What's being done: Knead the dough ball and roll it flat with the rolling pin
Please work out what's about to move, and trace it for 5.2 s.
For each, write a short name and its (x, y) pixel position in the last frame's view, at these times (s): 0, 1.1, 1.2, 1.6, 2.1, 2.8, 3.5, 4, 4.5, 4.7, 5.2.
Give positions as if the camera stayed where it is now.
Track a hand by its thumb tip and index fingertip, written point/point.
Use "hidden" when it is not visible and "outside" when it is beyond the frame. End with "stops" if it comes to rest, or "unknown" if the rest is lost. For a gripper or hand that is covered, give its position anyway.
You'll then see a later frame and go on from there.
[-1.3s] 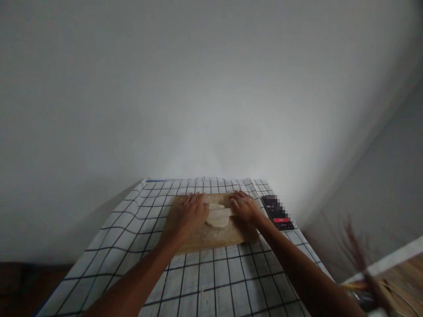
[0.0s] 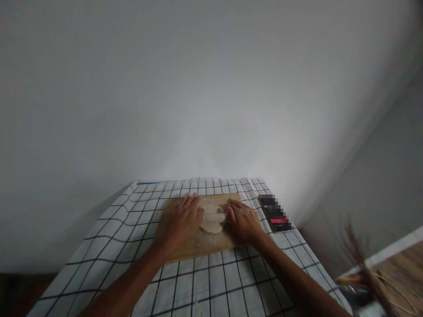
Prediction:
wooden rolling pin: (211, 217) (208, 212) (208, 217) (207, 227) (213, 211) (203, 230) (217, 214) (212, 218) (207, 227) (210, 220) (219, 212)
left hand: (199, 210)/(204, 202) (197, 202)/(200, 195) (197, 210)/(200, 199) (194, 224)/(198, 208) (205, 193)/(208, 187) (190, 236)/(195, 216) (216, 195)/(219, 189) (204, 207)/(211, 197) (195, 232)/(203, 213) (201, 216)/(207, 204) (223, 194)/(227, 190)
right hand: (229, 210)/(225, 210) (223, 202)/(223, 202) (224, 211)/(223, 208) (225, 229)/(223, 213) (224, 212)/(222, 211) (223, 218)/(221, 217) (231, 219)/(225, 216) (228, 221)/(224, 216) (222, 225)/(221, 217) (223, 223)/(222, 216) (232, 218)/(225, 212)

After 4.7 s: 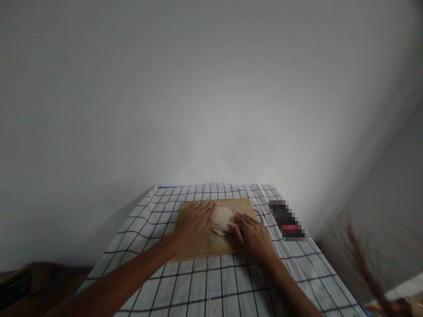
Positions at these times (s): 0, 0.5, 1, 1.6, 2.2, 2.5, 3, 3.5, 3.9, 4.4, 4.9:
wooden rolling pin: (221, 223) (230, 216) (224, 218) (220, 227) (228, 218) (225, 220) (220, 227) (233, 218) (229, 217) (219, 228) (229, 220)
left hand: (213, 218)/(219, 207) (234, 198)/(238, 196) (216, 208)/(221, 200) (211, 223)/(219, 211) (233, 199)/(238, 197) (217, 208)/(223, 198) (204, 232)/(213, 215) (242, 197)/(244, 196) (224, 202)/(230, 196) (202, 245)/(210, 221) (226, 203)/(229, 198)
right hand: (234, 226)/(232, 220) (242, 222)/(235, 216) (239, 220)/(236, 215) (234, 235)/(234, 224) (242, 227)/(236, 219) (238, 222)/(236, 219) (234, 234)/(235, 222) (241, 230)/(236, 217) (242, 223)/(236, 216) (233, 233)/(233, 218) (239, 227)/(234, 218)

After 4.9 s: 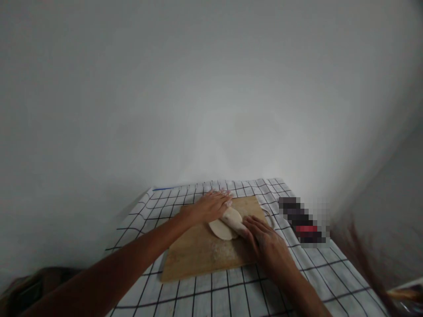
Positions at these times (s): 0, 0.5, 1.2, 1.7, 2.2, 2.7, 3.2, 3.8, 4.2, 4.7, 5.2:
wooden rolling pin: (235, 224) (234, 220) (225, 238) (237, 222) (227, 227) (222, 226) (252, 195) (257, 191) (256, 189) (259, 190) (232, 212)
flat round piece of dough: (225, 224) (225, 224) (225, 224) (225, 224) (225, 224) (225, 224) (222, 228) (212, 228) (225, 225) stops
left hand: (229, 204)/(233, 197) (226, 203)/(232, 195) (206, 253)/(215, 229) (246, 199)/(249, 196) (212, 221)/(220, 206) (179, 235)/(189, 219) (221, 219)/(219, 212) (211, 210)/(211, 204) (228, 237)/(239, 224) (244, 219)/(243, 204) (211, 179)/(219, 175)
right hand: (247, 233)/(240, 222) (249, 226)/(242, 217) (242, 244)/(240, 227) (250, 234)/(242, 221) (242, 234)/(237, 224) (245, 232)/(247, 226) (265, 216)/(261, 220) (265, 213)/(261, 220) (266, 214)/(262, 221) (267, 214)/(266, 223) (248, 230)/(253, 232)

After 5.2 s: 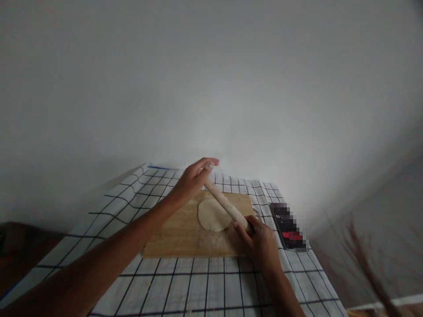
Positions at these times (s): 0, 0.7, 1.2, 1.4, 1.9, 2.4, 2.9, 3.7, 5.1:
wooden rolling pin: (226, 204) (222, 216) (221, 222) (217, 228) (221, 202) (217, 220) (220, 206) (218, 212) (215, 219)
left hand: (214, 167)/(221, 166) (216, 203)/(220, 193) (215, 208)/(219, 197) (211, 214)/(218, 201) (210, 199)/(213, 193) (210, 214)/(213, 200) (209, 206)/(212, 197) (209, 199)/(211, 192) (205, 215)/(211, 202)
right hand: (237, 225)/(241, 228) (242, 213)/(239, 217) (240, 225)/(234, 219) (235, 239)/(228, 226) (235, 197)/(231, 198) (239, 216)/(234, 208) (236, 205)/(234, 204) (234, 208)/(230, 204) (233, 227)/(230, 214)

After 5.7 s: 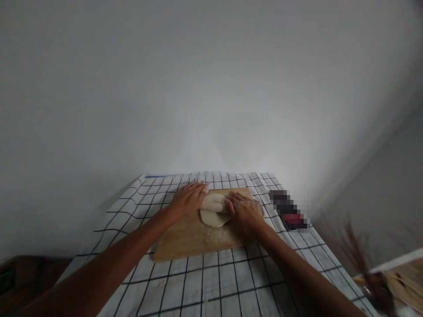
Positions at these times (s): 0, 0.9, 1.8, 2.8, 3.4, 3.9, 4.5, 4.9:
wooden rolling pin: (213, 205) (214, 215) (223, 202) (216, 216) (228, 201) (225, 206) (223, 212) (225, 202)
left hand: (204, 194)/(209, 189) (193, 215)/(200, 199) (229, 182)/(229, 181) (199, 215)/(208, 198) (229, 182)/(231, 180) (216, 197)/(218, 189) (210, 215)/(217, 199) (222, 185)/(225, 182)
right hand: (227, 203)/(225, 202) (233, 206)/(228, 206) (235, 203)/(231, 199) (226, 219)/(227, 206) (245, 197)/(240, 198) (242, 203)/(239, 205) (240, 203)/(236, 205) (244, 199)/(241, 199)

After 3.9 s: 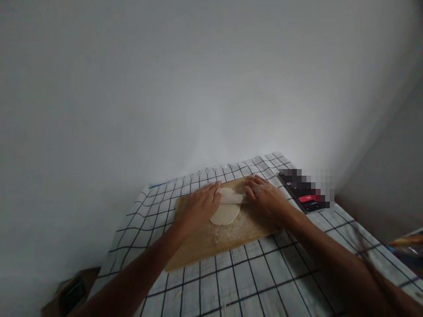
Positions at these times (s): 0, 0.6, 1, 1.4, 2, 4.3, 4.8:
wooden rolling pin: (231, 199) (229, 206) (231, 195) (231, 201) (229, 208) (230, 206) (219, 190)
left hand: (219, 193)/(220, 183) (216, 213)/(220, 195) (224, 178)/(227, 173) (215, 203)/(219, 190) (216, 213)/(222, 196) (224, 219)/(224, 200) (203, 186)/(205, 185)
right hand: (247, 193)/(245, 195) (245, 194)/(243, 196) (249, 188)/(246, 188) (248, 191)/(244, 191) (245, 197)/(242, 198) (241, 206)/(235, 191) (221, 172)/(226, 176)

